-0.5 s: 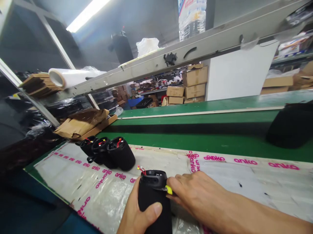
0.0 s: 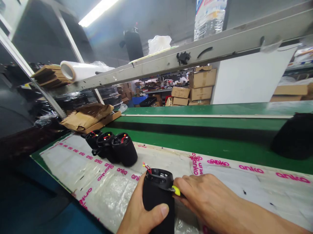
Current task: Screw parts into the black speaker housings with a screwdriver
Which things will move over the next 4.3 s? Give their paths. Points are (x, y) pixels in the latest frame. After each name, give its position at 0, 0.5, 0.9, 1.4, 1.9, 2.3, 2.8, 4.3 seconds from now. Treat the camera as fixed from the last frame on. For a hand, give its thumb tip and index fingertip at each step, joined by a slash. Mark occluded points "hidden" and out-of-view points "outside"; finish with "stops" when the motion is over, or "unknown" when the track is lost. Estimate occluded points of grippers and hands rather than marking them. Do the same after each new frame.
black speaker housing: (158, 198) (160, 200) (164, 197) (164, 193) (169, 188) (167, 191) (167, 192) (163, 192)
yellow and black screwdriver: (177, 191) (181, 191) (184, 191) (183, 195) (194, 186) (184, 190) (183, 192) (182, 184)
left hand: (166, 203)/(159, 171) (171, 204)/(164, 176) (167, 195)/(167, 184) (173, 195)/(165, 178) (167, 192)/(159, 167) (168, 195)/(160, 168) (167, 202)/(161, 168) (162, 191)/(156, 167)
right hand: (178, 195)/(180, 195) (183, 196)/(185, 196) (183, 199)/(187, 200) (182, 206)/(187, 200) (193, 193)/(197, 195) (187, 197)/(187, 197) (184, 199)/(186, 198) (183, 182)/(186, 186)

